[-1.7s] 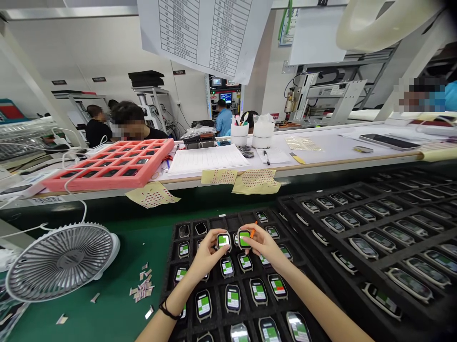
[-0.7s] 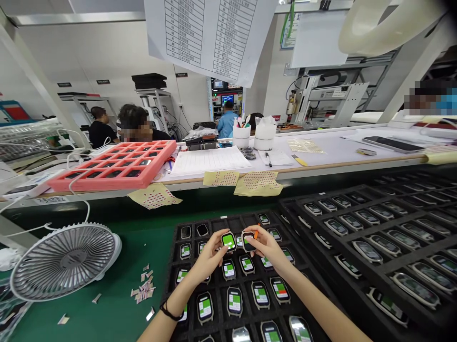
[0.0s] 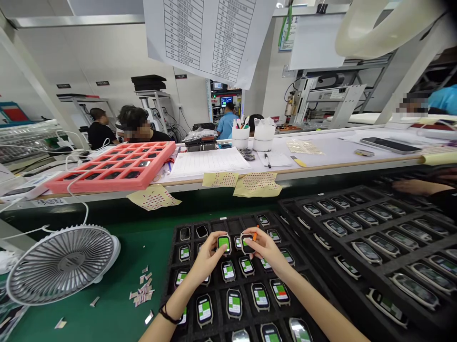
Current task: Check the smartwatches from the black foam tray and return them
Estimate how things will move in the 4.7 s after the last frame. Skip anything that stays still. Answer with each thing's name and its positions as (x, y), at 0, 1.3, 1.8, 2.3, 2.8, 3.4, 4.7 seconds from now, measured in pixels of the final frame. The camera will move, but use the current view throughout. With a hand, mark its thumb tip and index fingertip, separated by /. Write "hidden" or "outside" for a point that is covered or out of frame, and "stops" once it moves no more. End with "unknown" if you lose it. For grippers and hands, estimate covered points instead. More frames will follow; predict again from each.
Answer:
orange stick tool: (254, 237) (245, 244) (251, 254) (247, 249) (271, 243) (275, 249) (275, 249)
silver smartwatch body: (224, 244) (230, 256) (232, 260) (235, 262) (230, 252) stops
silver smartwatch body: (247, 243) (236, 251) (240, 258) (242, 260) (236, 251) stops
left hand: (227, 243)/(228, 235) (233, 262)/(239, 244) (236, 266)/(242, 247) (241, 268)/(246, 249) (239, 262)/(234, 240) (241, 263)/(236, 242) (238, 260)/(236, 241)
right hand: (245, 238)/(243, 235) (236, 254)/(230, 241) (240, 264)/(231, 248) (238, 268)/(233, 251) (275, 236)/(257, 242) (277, 243)/(262, 255) (273, 240)/(258, 251)

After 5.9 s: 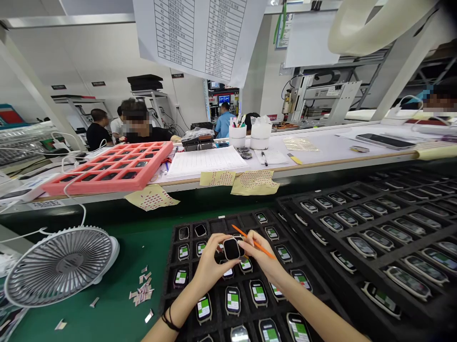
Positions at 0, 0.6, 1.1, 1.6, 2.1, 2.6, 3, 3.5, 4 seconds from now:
orange stick tool: (253, 241) (253, 231) (236, 216) (265, 210) (262, 214) (257, 219) (250, 235) stops
silver smartwatch body: (222, 253) (216, 234) (215, 226) stops
silver smartwatch body: (231, 249) (239, 234) (232, 223) stops
silver smartwatch body: (183, 252) (183, 252) (183, 252) (182, 252) (182, 252) (213, 243) (221, 248) stops
silver smartwatch body: (261, 219) (261, 219) (261, 219) (261, 219) (260, 220) (244, 229) (237, 241) (234, 242) (233, 242)
left hand: (238, 258)/(232, 240) (222, 239)/(218, 224) (220, 233)/(221, 225) (187, 245)/(182, 245) (190, 258)/(189, 246) (218, 246)/(216, 227) (220, 240)/(226, 236) (224, 249)/(228, 240) (221, 246)/(226, 239)
right hand: (241, 242)/(255, 247) (240, 226)/(252, 234) (228, 216)/(235, 220) (261, 211)/(260, 214) (253, 211)/(254, 210) (243, 216)/(240, 219) (240, 241)/(237, 232) (239, 240)/(236, 236) (239, 242)/(236, 237)

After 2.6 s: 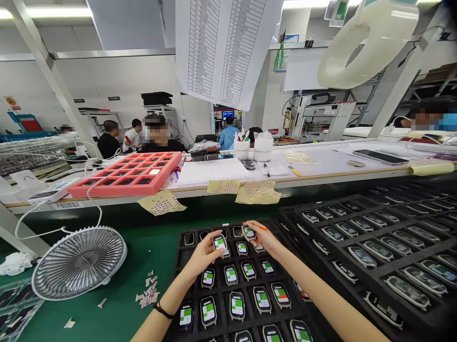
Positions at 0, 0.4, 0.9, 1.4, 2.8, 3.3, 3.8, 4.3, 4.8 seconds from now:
orange stick tool: (261, 226) (254, 240) (253, 243) stops
silver smartwatch body: (220, 245) (227, 250) (226, 253) (225, 252) (227, 252) (227, 251) (226, 257) (229, 250) (223, 253)
silver smartwatch body: (248, 232) (243, 241) (240, 242) (239, 242) (240, 242) (241, 243) (245, 247) stops
left hand: (224, 248)/(222, 232) (226, 243)/(231, 241) (230, 252)/(232, 244) (226, 250)/(231, 243) (230, 254)/(231, 242) (232, 257)/(231, 242) (228, 249)/(234, 250) (231, 254)/(231, 241) (229, 249)/(230, 248)
right hand: (247, 222)/(244, 226) (245, 245)/(241, 237) (244, 245)/(240, 241) (243, 246)/(240, 242) (243, 251)/(240, 243) (242, 252)/(241, 243) (244, 245)/(242, 247) stops

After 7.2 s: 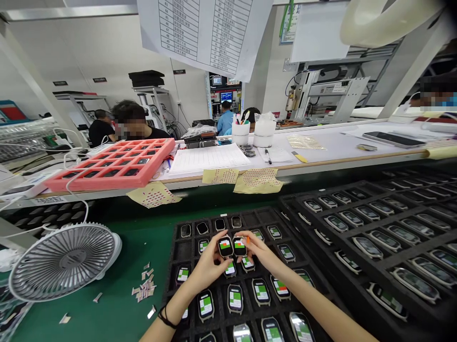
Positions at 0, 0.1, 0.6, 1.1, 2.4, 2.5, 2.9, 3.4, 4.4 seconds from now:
orange stick tool: (248, 251) (247, 256) (241, 255) (242, 263) (263, 241) (263, 243) (265, 244) (261, 245) (249, 247)
silver smartwatch body: (226, 247) (229, 253) (229, 263) (230, 270) (223, 253) (223, 253) (224, 252) (224, 255) (226, 259)
silver smartwatch body: (240, 246) (239, 251) (236, 260) (237, 267) (230, 251) (230, 250) (231, 251) stops
left hand: (230, 257)/(228, 232) (231, 260)/(234, 238) (236, 274)/(237, 249) (236, 283)/(239, 253) (229, 262)/(227, 238) (229, 263)/(227, 239) (228, 262)/(228, 237) (228, 264)/(229, 239) (237, 266)/(235, 241)
right hand: (241, 239)/(235, 237) (239, 241)/(233, 240) (234, 261)/(227, 249) (237, 268)/(223, 256) (264, 235)/(248, 247) (263, 237)/(248, 248) (264, 238)/(248, 248) (260, 240)/(245, 251) (235, 251)/(250, 251)

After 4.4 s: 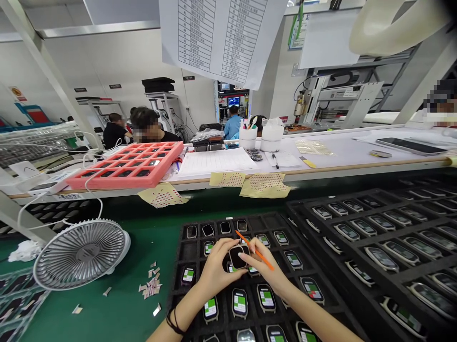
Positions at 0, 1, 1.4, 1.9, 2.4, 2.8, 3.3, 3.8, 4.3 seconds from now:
orange stick tool: (255, 250) (258, 246) (265, 234) (278, 211) (243, 239) (231, 237) (226, 240) (235, 232) (254, 236)
silver smartwatch body: (231, 261) (228, 244) (229, 239) (254, 223) stops
silver smartwatch body: (238, 256) (246, 251) (253, 237) (272, 221) stops
silver smartwatch body: (208, 248) (208, 248) (208, 248) (208, 248) (208, 248) (210, 247) (210, 248) (211, 249) (225, 238)
silver smartwatch body: hidden hidden hidden (226, 245) (226, 245) (226, 245) (224, 245) (229, 239) (242, 240)
left hand: (242, 268)/(241, 243) (234, 253)/(227, 234) (233, 247)/(229, 230) (263, 229)/(262, 220) (210, 241)/(210, 240) (216, 245)/(210, 241) (212, 258)/(212, 241) (212, 257)/(213, 243) (227, 239)/(225, 228)
right hand: (241, 253)/(255, 255) (250, 245)/(258, 251) (256, 231)/(263, 236) (270, 212)/(275, 217) (240, 238)/(235, 241) (227, 236)/(222, 236) (223, 236)/(218, 239) (230, 230)/(226, 232) (243, 242)/(240, 232)

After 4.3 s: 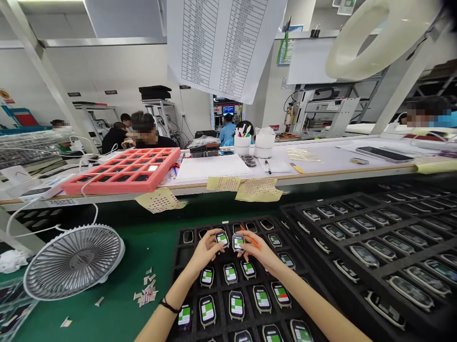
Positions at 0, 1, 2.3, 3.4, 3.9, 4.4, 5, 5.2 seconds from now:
silver smartwatch body: (222, 240) (222, 246) (222, 249) (222, 248) (225, 247) (223, 251) (222, 252) (226, 248)
left hand: (224, 241)/(222, 231) (226, 244)/(224, 239) (221, 243)/(224, 240) (222, 244)/(224, 240) (226, 250)/(226, 239) (223, 244)/(225, 243) (222, 243)/(225, 244) (227, 251)/(227, 241)

